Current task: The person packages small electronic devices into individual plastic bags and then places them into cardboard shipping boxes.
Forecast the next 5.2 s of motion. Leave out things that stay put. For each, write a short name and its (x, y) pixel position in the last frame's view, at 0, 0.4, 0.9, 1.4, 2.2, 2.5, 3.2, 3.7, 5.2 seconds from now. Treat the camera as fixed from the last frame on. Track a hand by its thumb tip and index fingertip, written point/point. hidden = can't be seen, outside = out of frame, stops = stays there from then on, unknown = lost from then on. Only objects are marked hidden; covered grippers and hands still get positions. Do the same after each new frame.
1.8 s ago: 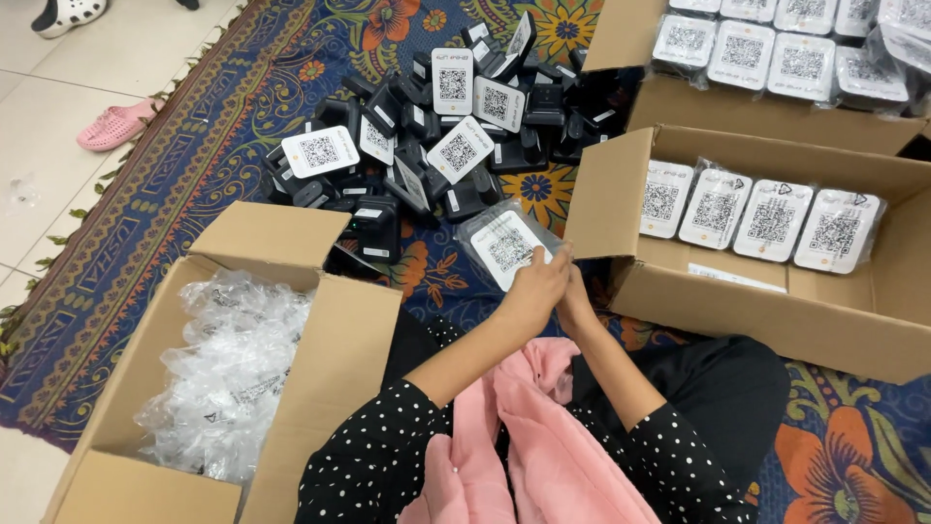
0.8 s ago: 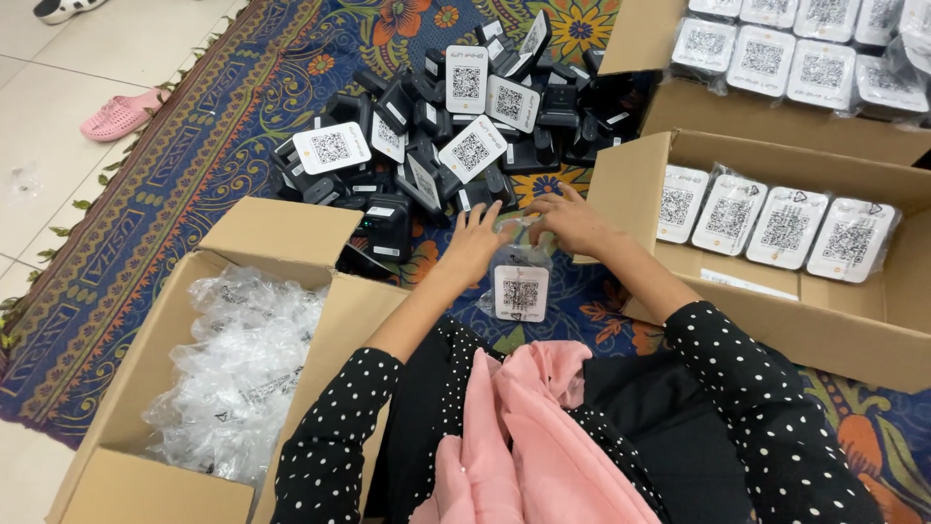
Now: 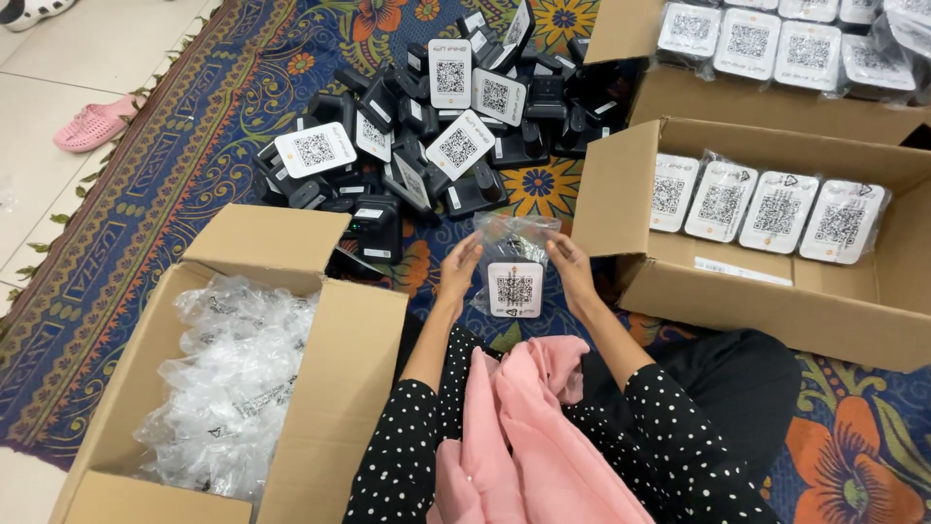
QR code device in a clear plastic bag: (515, 285) (512, 289) (518, 286) (523, 286) (502, 219) (619, 173) (684, 222) (670, 232) hidden
left hand: (482, 247)/(479, 234) (498, 244)/(506, 249) (510, 251)/(510, 246) (529, 280)/(534, 252) (475, 237)/(476, 235) (579, 209)/(568, 169) (644, 212)/(661, 178) (645, 220)/(651, 223) (286, 351)/(276, 334)
right hand: (548, 243)/(541, 232) (531, 248)/(527, 241) (526, 242)/(520, 226) (529, 251)/(526, 249) (519, 221)/(513, 224) (614, 194)/(615, 175) (676, 238)/(681, 201) (660, 247)/(692, 224) (336, 341)/(326, 329)

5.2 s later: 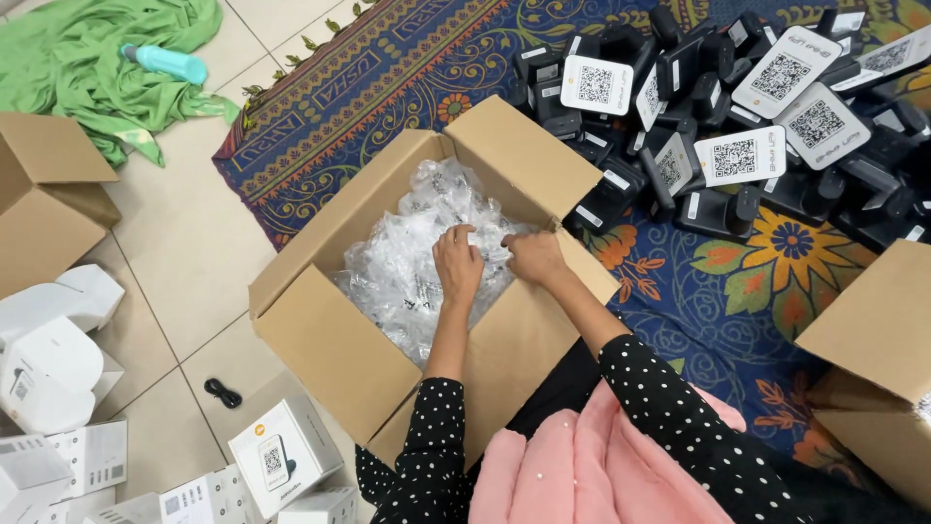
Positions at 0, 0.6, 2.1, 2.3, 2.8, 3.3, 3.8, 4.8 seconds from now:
clear plastic bag: hidden hidden (764, 326) (740, 333) (792, 291) (814, 341) (853, 366) (820, 282)
left hand: (471, 247)/(471, 228) (469, 240)/(469, 235) (758, 301)/(791, 312) (746, 298)/(768, 307) (673, 207)/(690, 213) (714, 225)/(712, 244) (731, 248)/(721, 255) (804, 239)/(787, 177)
right hand: (511, 262)/(505, 246) (501, 250)/(502, 241) (894, 343)/(863, 299) (807, 334)/(795, 321) (920, 357)/(907, 368) (866, 380)/(844, 320) outside/(897, 269) outside/(904, 275)

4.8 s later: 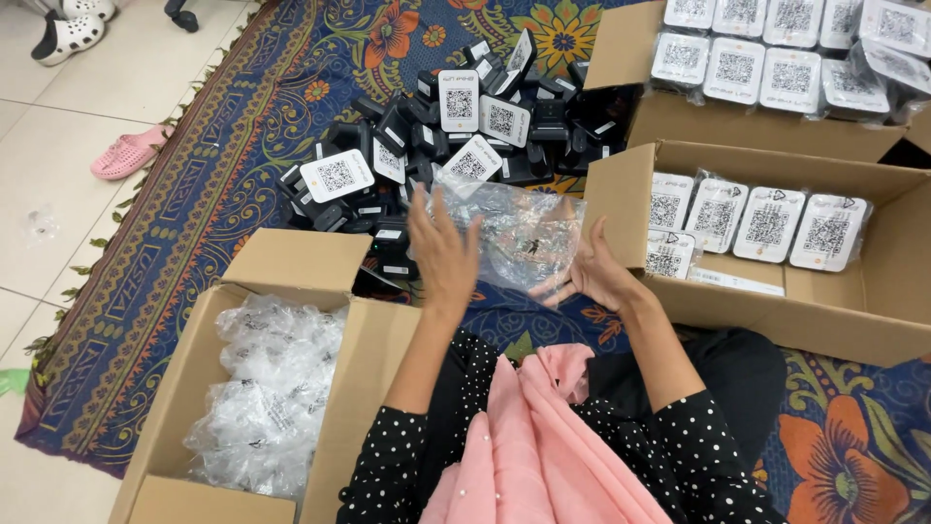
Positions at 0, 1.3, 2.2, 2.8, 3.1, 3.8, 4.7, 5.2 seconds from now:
black device with white QR code face: (393, 246) (426, 289) (548, 260) (574, 240) (581, 229) (523, 246) (516, 310) (514, 318)
clear plastic bag: (509, 237) (385, 215) (503, 241) (474, 244) (492, 250) (499, 238) (519, 297) (511, 290)
left hand: (479, 217)/(437, 188) (362, 242)/(349, 210) (476, 252)/(479, 213) (439, 251)/(460, 202) (470, 234)/(506, 191) (532, 278)/(550, 234) (499, 277)/(501, 267) (463, 245)/(464, 245)
right hand: (605, 218)/(561, 201) (425, 271)/(438, 246) (564, 278)/(567, 267) (607, 250)/(579, 261) (619, 238)/(585, 246) (550, 265)/(547, 289) (527, 267)/(524, 269) (561, 245)/(555, 243)

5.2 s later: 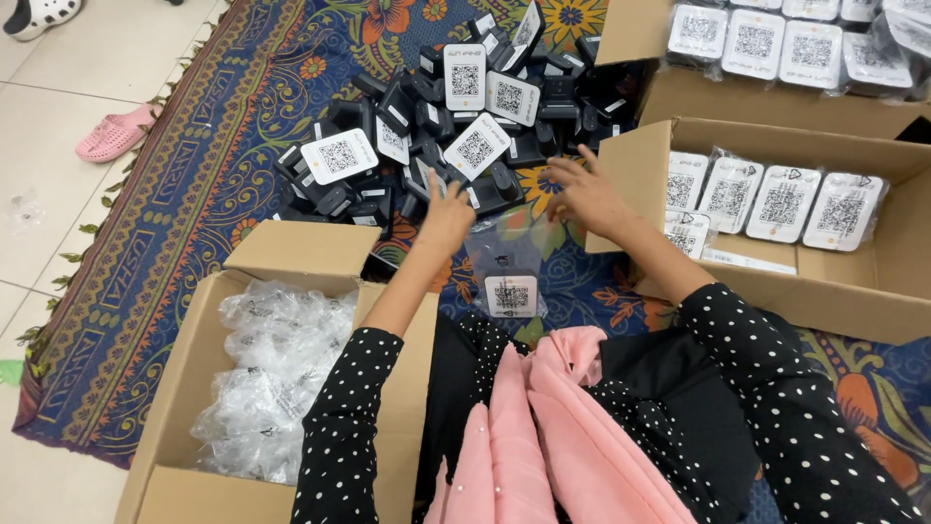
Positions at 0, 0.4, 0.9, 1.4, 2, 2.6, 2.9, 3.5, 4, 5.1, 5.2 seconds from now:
black device with white QR code face: (511, 293) (511, 293) (517, 302) (520, 300) (518, 278) (614, 211) (776, 212) (743, 249) (742, 250) (761, 244) (759, 262)
clear plastic bag: (509, 268) (513, 274) (517, 285) (520, 286) (517, 282) (610, 205) (774, 211) (742, 248) (741, 249) (761, 242) (759, 261)
left hand: (461, 222)/(462, 222) (477, 277)/(461, 234) (497, 260)/(508, 266) (498, 246)/(489, 238) (511, 259)/(494, 253) (585, 241)/(577, 207) (720, 235)/(720, 207) (723, 245)/(713, 227) (692, 236)/(699, 198) (691, 223)/(709, 190) (691, 221)/(700, 194)
right hand: (561, 222)/(554, 220) (541, 272)/(554, 225) (531, 266)/(524, 260) (517, 258)/(516, 246) (549, 246)/(551, 257) (611, 225)/(607, 215) (766, 237)/(810, 169) (744, 265)/(745, 251) (757, 253)/(777, 235) (746, 225)/(779, 210) (701, 215)/(718, 196)

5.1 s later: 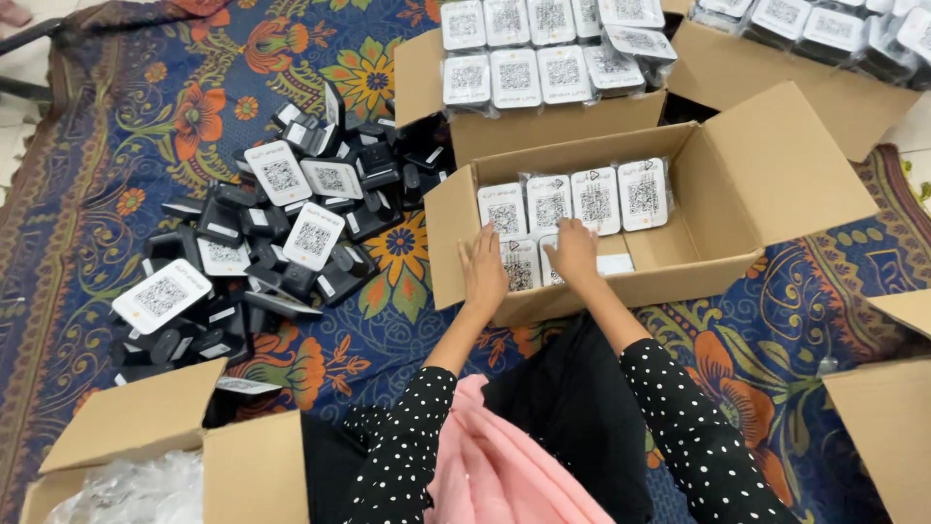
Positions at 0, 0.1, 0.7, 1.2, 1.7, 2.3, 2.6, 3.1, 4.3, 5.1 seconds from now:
black device with white QR code face: (561, 259) (554, 282) stops
clear plastic bag: (561, 258) (553, 281) stops
clear plastic bag: hidden hidden hidden (218, 467) (155, 487) (108, 434) (232, 346) (355, 361) (259, 330) (229, 335)
left hand: (493, 262)/(495, 229) (485, 264)/(482, 239) (169, 460)/(136, 447) (239, 483)/(196, 472) (147, 492)/(146, 483) (170, 400)/(159, 378) (305, 373)/(310, 342) (266, 326)/(230, 304) (328, 360)/(304, 321) (264, 372)/(252, 338)
right hand: (541, 248)/(562, 227) (494, 255)/(502, 233) (184, 478)/(166, 470) (221, 467)/(230, 451) (168, 484)/(177, 472) (221, 393)/(207, 389) (316, 340)/(298, 344) (327, 315)/(293, 312) (341, 323)/(341, 311) (333, 298)/(313, 261)

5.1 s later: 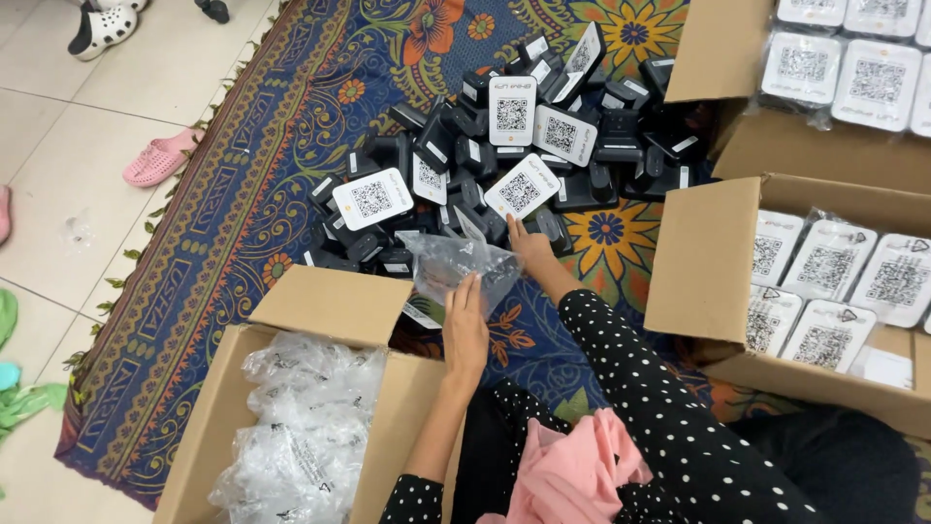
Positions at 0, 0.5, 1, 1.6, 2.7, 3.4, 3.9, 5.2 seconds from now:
black device with white QR code face: (547, 230) (579, 297) (561, 319) (567, 312) (588, 331) (598, 313) (583, 316) (555, 356)
clear plastic bag: (457, 265) (460, 276) (486, 307) (496, 319) (490, 296) (550, 292) (547, 303) (556, 340)
left hand: (476, 312)/(476, 276) (488, 319)/(486, 279) (505, 345)/(506, 305) (504, 350)/(514, 320) (483, 321)/(497, 267) (519, 313)/(570, 263) (592, 353)/(616, 320) (528, 316)/(543, 305)
right hand: (516, 255)/(512, 211) (527, 323)/(531, 302) (543, 365)/(555, 323) (543, 349)/(542, 322) (605, 343)/(605, 327) (635, 332)/(617, 298) (618, 325)/(609, 304) (591, 310)/(581, 309)

